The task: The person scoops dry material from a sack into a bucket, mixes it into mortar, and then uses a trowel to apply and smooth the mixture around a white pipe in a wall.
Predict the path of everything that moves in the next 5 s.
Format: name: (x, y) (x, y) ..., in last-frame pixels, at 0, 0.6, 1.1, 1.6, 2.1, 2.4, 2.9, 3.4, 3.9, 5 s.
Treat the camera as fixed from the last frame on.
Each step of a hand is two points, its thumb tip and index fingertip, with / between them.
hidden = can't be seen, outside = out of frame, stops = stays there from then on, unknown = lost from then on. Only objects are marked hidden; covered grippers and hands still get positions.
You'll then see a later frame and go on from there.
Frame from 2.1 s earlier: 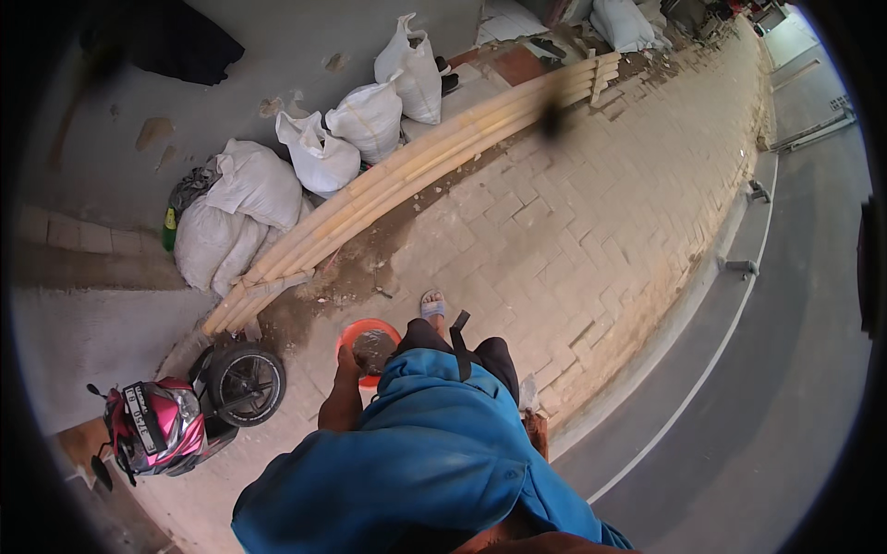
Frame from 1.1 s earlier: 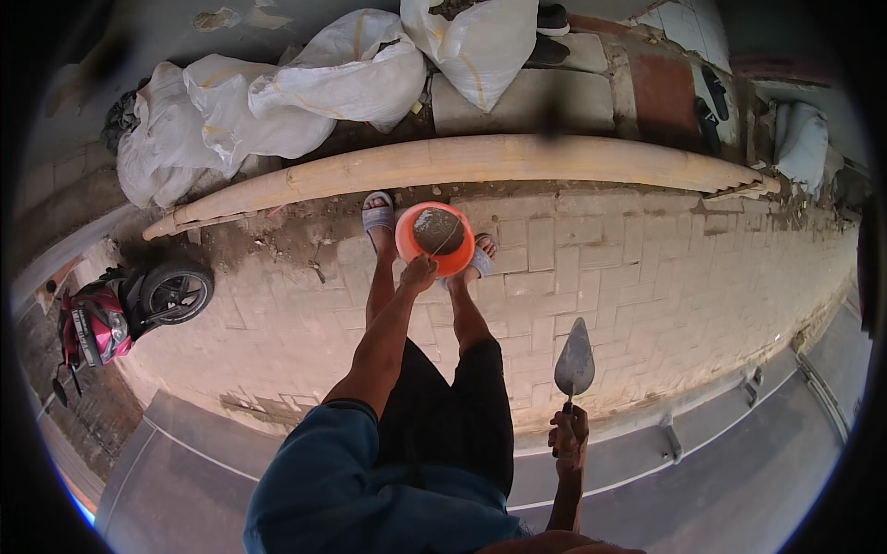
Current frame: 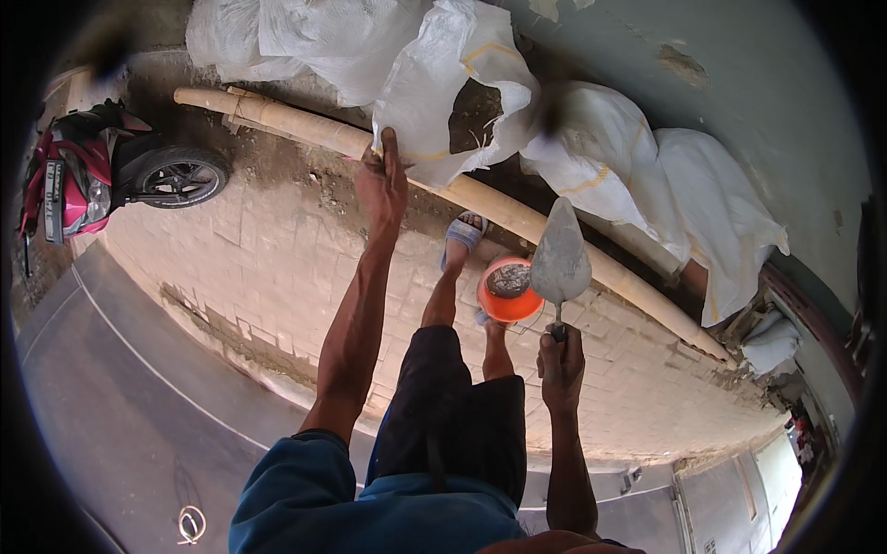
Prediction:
orange plastic bucket: (510, 289) (510, 289) (510, 289) (471, 278) (405, 246) (392, 249) (400, 246) stops
metal trowel with orange handle: (560, 263) (577, 283) (594, 353) (586, 323) (526, 222) (540, 158) hidden hidden hidden hidden
white woven sack: (450, 94) (490, 103) (490, 103) (490, 103) (490, 103) (490, 103) (490, 93) (490, 114) (466, 109) (440, 141)
left hand: (398, 129)/(400, 151) (425, 245)/(437, 239) (536, 325)/(521, 317) (485, 288)/(489, 296) (413, 252)/(424, 255) (383, 247)/(386, 249) (435, 103)/(416, 103) (382, 124)/(414, 146) (387, 125)/(421, 144) (384, 124)/(414, 149)
right hand: (545, 336)/(549, 336) (550, 343)/(551, 353) (583, 393)/(579, 402) (581, 383)/(577, 372) (543, 309)/(545, 301) (568, 253)/(584, 233) (524, 154)/(529, 139) (546, 134)/(558, 136) (506, 128)/(517, 125) (474, 159)/(487, 175)

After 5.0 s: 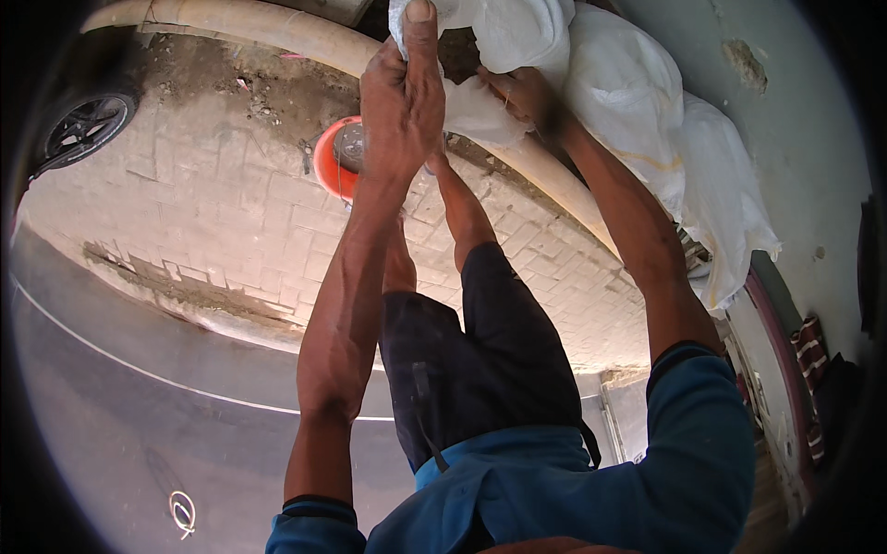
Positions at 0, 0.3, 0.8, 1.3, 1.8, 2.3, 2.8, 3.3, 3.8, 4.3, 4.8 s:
metal trowel with orange handle: hidden hidden (537, 128) (433, 227) (397, 159) (425, 234) (519, 25) hidden hidden hidden (514, 70)
white woven sack: (492, 53) (497, 63) (467, 115) (422, 190) (422, 190) (422, 190) (514, 59) (532, 67) (516, 61) (519, 50) (523, 52)
left hand: (429, 9)/(448, 55) (434, 8)/(404, 15) (406, 92)/(391, 65) (270, 249)/(275, 226) (334, 335)/(336, 326) (261, 258)/(286, 207) (436, 34)/(417, 19) (476, 14)/(466, 23) (483, 50)/(468, 45) (479, 15)/(472, 8) (497, 34)/(455, 22)
right hand: (487, 72)/(496, 94) (502, 79)/(515, 95) (579, 199)/(566, 188) (461, 267)/(463, 261) (388, 176)/(392, 178) (477, 289)/(479, 277) (512, 74)/(524, 65) (515, 30)/(522, 29) (481, 38)/(493, 34) (470, 27)/(471, 36) (509, 70)/(508, 77)

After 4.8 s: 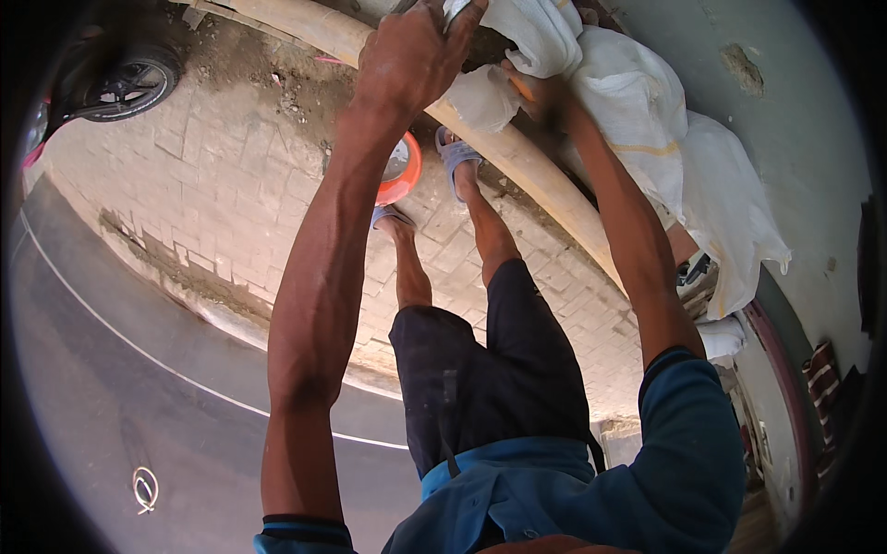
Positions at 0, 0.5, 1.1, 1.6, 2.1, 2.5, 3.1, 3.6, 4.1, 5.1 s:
metal trowel with orange handle: (510, 75) (516, 130) (409, 194) (417, 212) (499, 62) hidden hidden hidden (507, 77) (399, 195)
white woven sack: (513, 50) (487, 51) (489, 60) (489, 60) (505, 60) (505, 47) (508, 59) (501, 49) (498, 58) (469, 53)
left hand: (477, 18)/(446, 15) (397, 105)/(362, 70) (315, 320)/(314, 314) (325, 263)/(337, 243) (453, 32)/(427, 24) (445, 11)/(437, 14) outside outside outside (335, 324)/(343, 315)
right hand: (505, 73)/(506, 83) (569, 192)/(559, 180) (426, 210)/(430, 215) (454, 250)/(459, 261) (508, 86)/(516, 89) (518, 54)/(522, 57) (492, 73)/(498, 89) (483, 54)/(486, 69) (503, 72)/(503, 90) (414, 209)/(426, 219)

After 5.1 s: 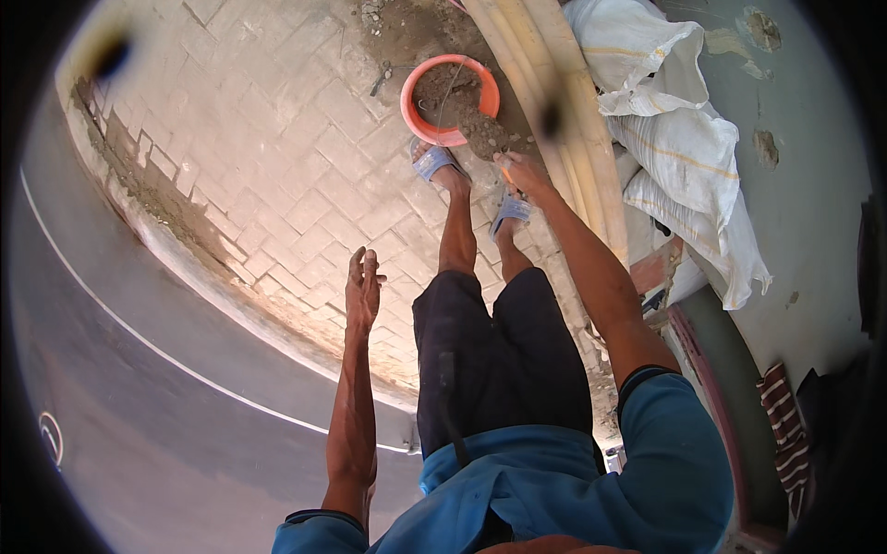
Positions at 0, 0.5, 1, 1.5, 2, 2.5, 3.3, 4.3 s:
metal trowel with orange handle: (484, 136) (609, 162) hidden hidden hidden hidden (660, 108) (477, 101)
white woven sack: (635, 58) (635, 58) (657, 63) (663, 66) (662, 64) (654, 58) (643, 51) (643, 51)
left hand: (370, 249)/(364, 247) (501, 149)/(467, 133) (678, 25)/(643, 29) (690, 18)/(660, 30) (673, 24)/(662, 19) (687, 14)/(656, 13) (668, 40)/(622, 8) (518, 293)/(470, 281)
right hand: (497, 154)/(500, 169) (628, 218)/(617, 225) (614, 74)/(616, 70) (615, 93)/(617, 95) (599, 82)/(595, 93) (598, 59)/(591, 67) (681, 149)/(665, 159) (497, 126)/(507, 125)

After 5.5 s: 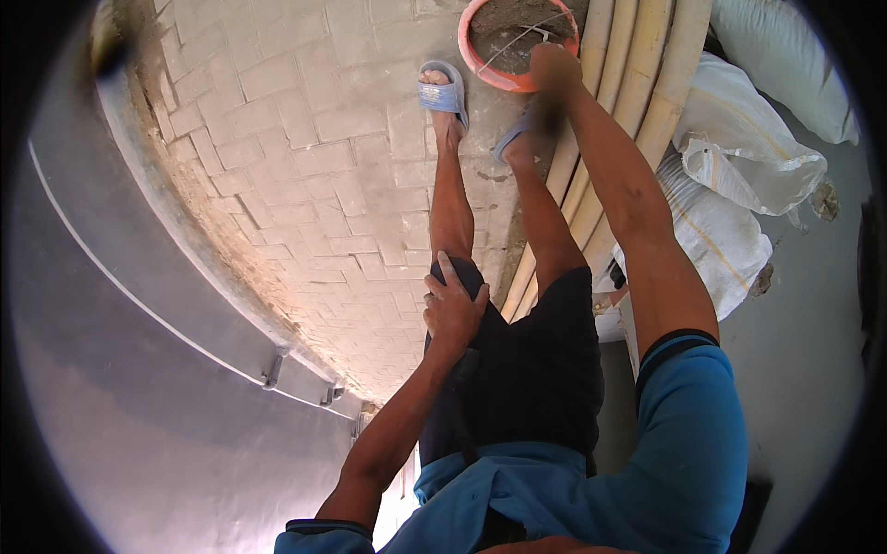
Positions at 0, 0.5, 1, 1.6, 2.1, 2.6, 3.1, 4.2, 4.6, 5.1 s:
metal trowel with orange handle: (541, 36) (537, 41) (536, 32) (525, 47) (534, 23) (528, 53) (549, 30) (527, 54) (536, 27) (546, 13)
right hand: (540, 58)/(543, 58) (552, 78)/(553, 74) (547, 55)/(549, 50) (542, 81)/(545, 77) (545, 57)/(551, 53) (541, 88)/(545, 84) (541, 71)/(548, 72) (556, 92)/(562, 88) (531, 61)/(537, 57) (549, 48)/(553, 38)

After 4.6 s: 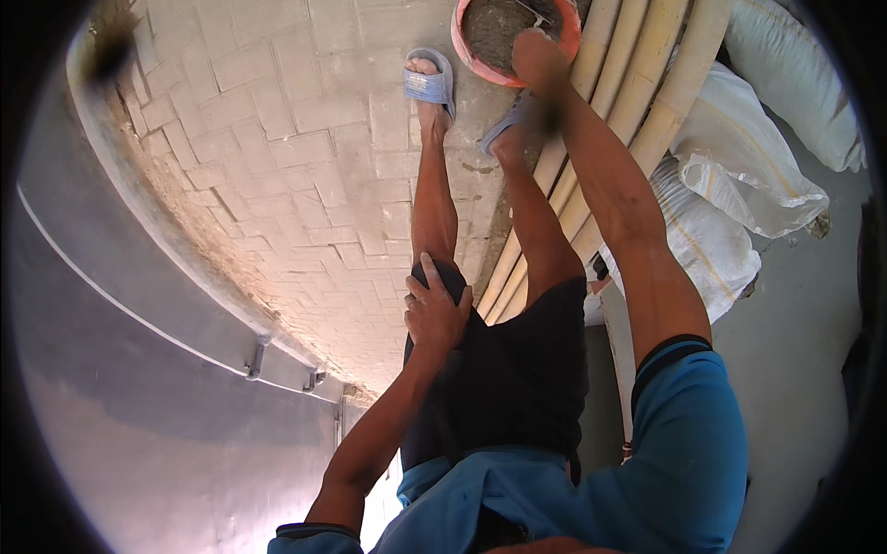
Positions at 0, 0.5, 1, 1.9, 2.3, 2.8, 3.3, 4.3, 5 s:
metal trowel with orange handle: (535, 19) (550, 8) (539, 31) (512, 42) (527, 50) (487, 29) (554, 24) (518, 44) (531, 17)
right hand: (527, 54)/(533, 51) (551, 45)/(555, 33) (549, 78)/(562, 70) (555, 45)/(536, 57) (509, 75)/(518, 76) (530, 43)/(507, 43) (537, 56)/(547, 60) (504, 58)/(501, 67) (519, 57)/(529, 57)

